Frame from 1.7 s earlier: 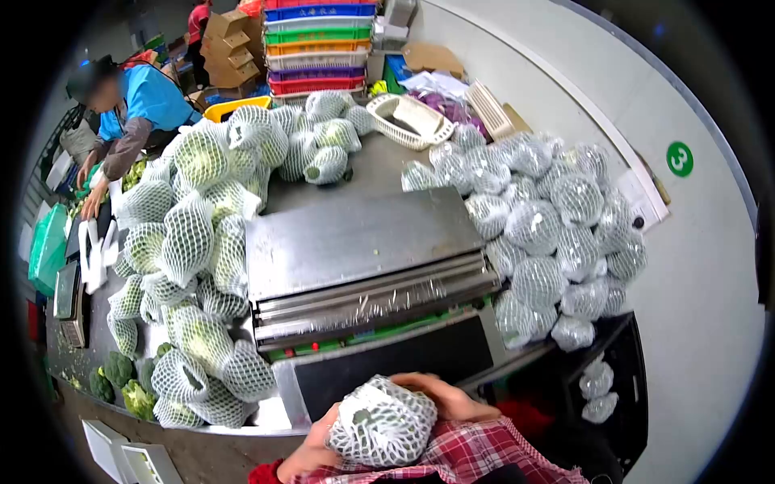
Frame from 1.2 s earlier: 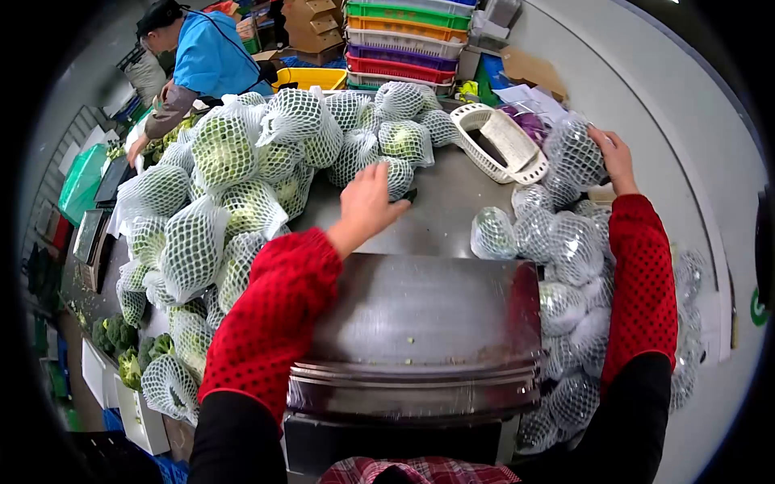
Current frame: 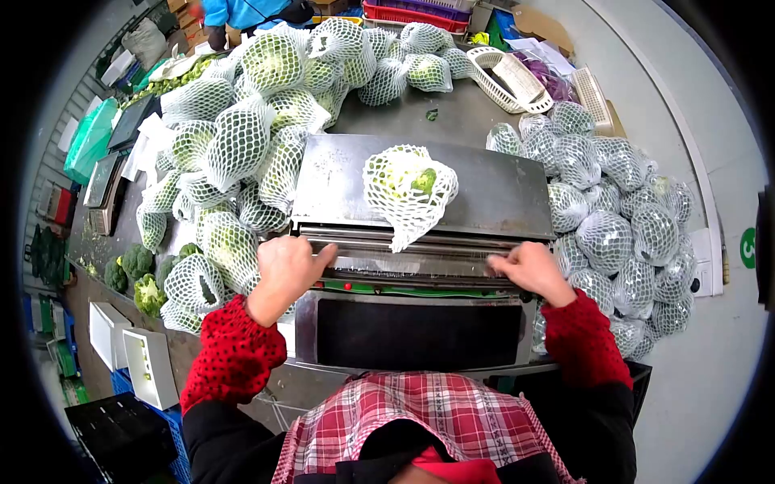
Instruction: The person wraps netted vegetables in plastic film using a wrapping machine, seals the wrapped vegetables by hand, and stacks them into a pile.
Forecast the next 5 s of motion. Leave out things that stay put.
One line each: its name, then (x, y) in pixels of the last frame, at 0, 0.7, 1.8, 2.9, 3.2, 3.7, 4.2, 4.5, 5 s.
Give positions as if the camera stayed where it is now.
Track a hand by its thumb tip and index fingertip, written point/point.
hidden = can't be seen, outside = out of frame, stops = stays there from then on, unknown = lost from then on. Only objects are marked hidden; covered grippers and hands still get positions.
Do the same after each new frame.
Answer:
green vegetable in white foam net: (409, 190) (410, 184) (394, 384) (599, 106) (597, 120) stops
green vegetable in white foam net: (427, 73) (427, 73) (427, 73) (427, 73) (431, 69) (457, 127) (423, 178) stops
clear plastic wrapping film: (412, 260) (406, 218) (436, 262) (436, 262) (436, 262) (436, 262) (419, 259) (414, 265) (417, 216)
left hand: (328, 245)/(306, 253) (358, 183)/(381, 154) (358, 379)/(361, 378) (442, 87)/(445, 61) (430, 83)/(447, 68) (432, 146)/(463, 125) (335, 249)/(304, 256) (328, 267)/(318, 282) (379, 177)/(387, 155)
right hand: (494, 253)/(509, 259) (452, 184)/(446, 166) (442, 381)/(438, 374) (607, 92)/(622, 107) (606, 98)/(620, 104) (481, 122)/(480, 99) (501, 256)/(520, 268) (507, 274)/(510, 291) (471, 170)/(464, 151)

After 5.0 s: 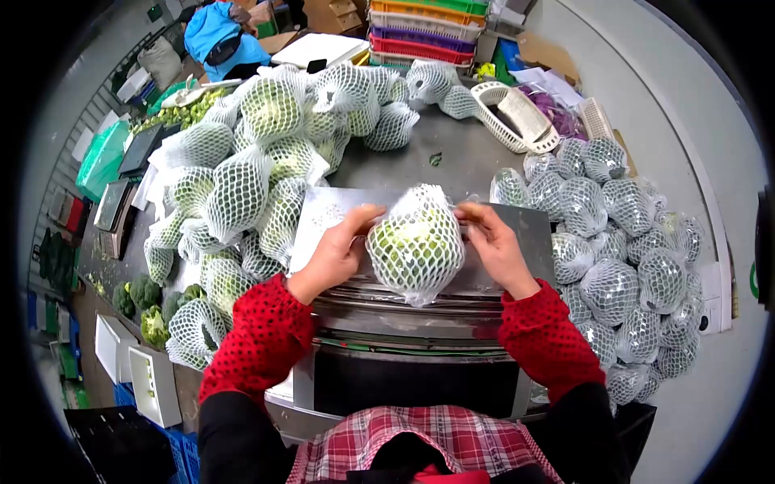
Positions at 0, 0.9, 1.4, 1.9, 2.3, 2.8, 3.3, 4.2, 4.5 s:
green vegetable in white foam net: (415, 244) (386, 416) (401, 456) (471, 407) (670, 200) (660, 178) hidden hidden hidden
green vegetable in white foam net: (348, 98) (348, 98) (348, 98) (348, 98) (348, 98) (333, 73) (416, 222) (416, 222) (401, 214)
clear plastic wrapping film: (414, 276) (400, 386) (423, 325) (423, 325) (423, 325) (423, 325) (423, 325) (410, 223) (402, 256)
left hand: (373, 241)/(380, 220) (295, 409)/(310, 422) (374, 441)/(376, 432) (448, 430)/(461, 406) (364, 120)/(376, 80) (315, 77)/(303, 70) (358, 270)/(340, 259) (361, 159)/(362, 166) (356, 225)/(381, 192)
right hand: (468, 233)/(460, 214) (476, 395)/(467, 406) (416, 458)/(412, 448) (499, 425)/(513, 362) (683, 196)/(697, 208) (550, 174)/(561, 153) (488, 251)/(497, 241) (490, 192)/(478, 189) (460, 228)/(451, 200)

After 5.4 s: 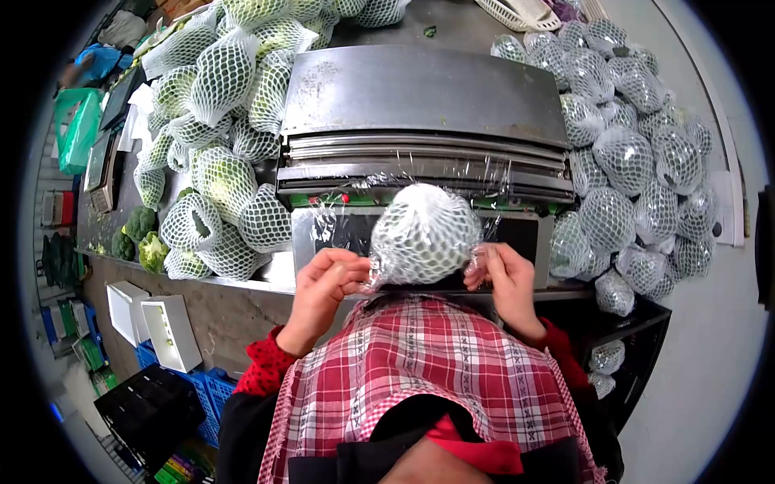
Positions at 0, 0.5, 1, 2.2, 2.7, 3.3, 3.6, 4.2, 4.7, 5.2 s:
green vegetable in white foam net: (423, 235) (420, 234) (373, 315) (379, 367) (565, 153) (672, 88) stops
large green vegetable in white foam net: (254, 7) (254, 7) (254, 7) (254, 7) (254, 7) outside outside (420, 64) stops
clear plastic wrapping film: (420, 212) (421, 213) (405, 158) (405, 158) (405, 158) (405, 158) (405, 158) (405, 158) (427, 110) (417, 105)
left hand: (336, 260)/(355, 259) (343, 267)/(345, 267) (282, 294)/(287, 308) (398, 337)/(420, 319) (450, 229)/(459, 197) outside outside (344, 101)/(318, 104) (247, 100)/(258, 132) (364, 69)/(390, 29)
right hand: (493, 247)/(475, 249) (473, 263)/(475, 252) (509, 277)/(500, 286) (375, 336)/(359, 316) (624, 160)/(610, 130) (633, 21)/(646, 24) outside (517, 101)/(520, 105) (604, 110)/(595, 134) (468, 85)/(457, 54)

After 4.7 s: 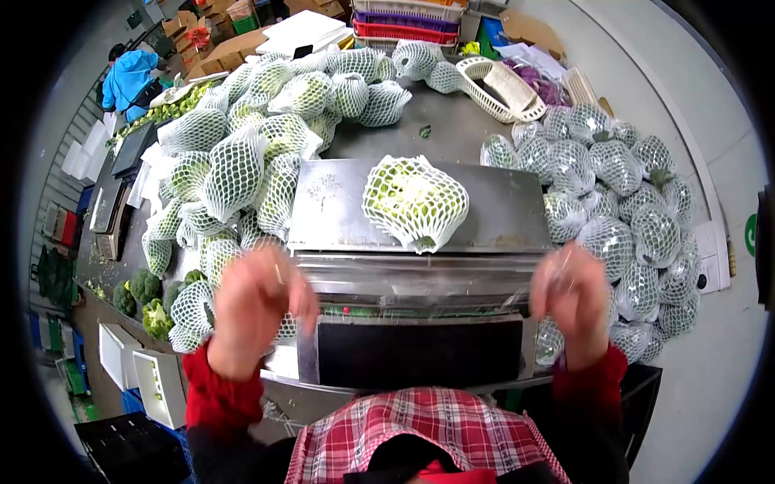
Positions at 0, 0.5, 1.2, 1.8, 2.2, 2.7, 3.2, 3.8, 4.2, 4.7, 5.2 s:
large green vegetable in white foam net: (415, 202) (411, 197) (400, 367) (409, 455) (466, 334) (498, 130) (492, 124) (481, 115) stops
green vegetable in white foam net: (444, 76) (444, 76) (444, 76) (444, 76) (444, 76) (444, 76) (436, 78) (415, 199) (386, 214) stops
clear plastic wrapping film: (418, 276) (411, 228) (402, 352) (419, 284) (419, 284) (419, 284) (419, 284) (419, 284) (403, 286) (376, 203) (390, 242)
left hand: (268, 257)/(279, 286) (364, 194)/(388, 158) (307, 383)/(320, 393) (405, 437)/(419, 416) (430, 361)/(441, 323) (421, 155)/(406, 153) (424, 156)/(412, 148) (396, 167)/(393, 182) (320, 271)/(297, 277) (279, 173)/(297, 179) (354, 213)/(367, 185)
right hand: (573, 246)/(563, 270) (458, 208)/(447, 178) (487, 359)/(471, 368) (440, 446)/(427, 435) (521, 326)/(499, 291) (513, 103)/(522, 112) (437, 91)/(434, 65) (456, 176)/(443, 183) (488, 276)/(507, 284) (490, 168)/(476, 175) (451, 214)/(427, 184)

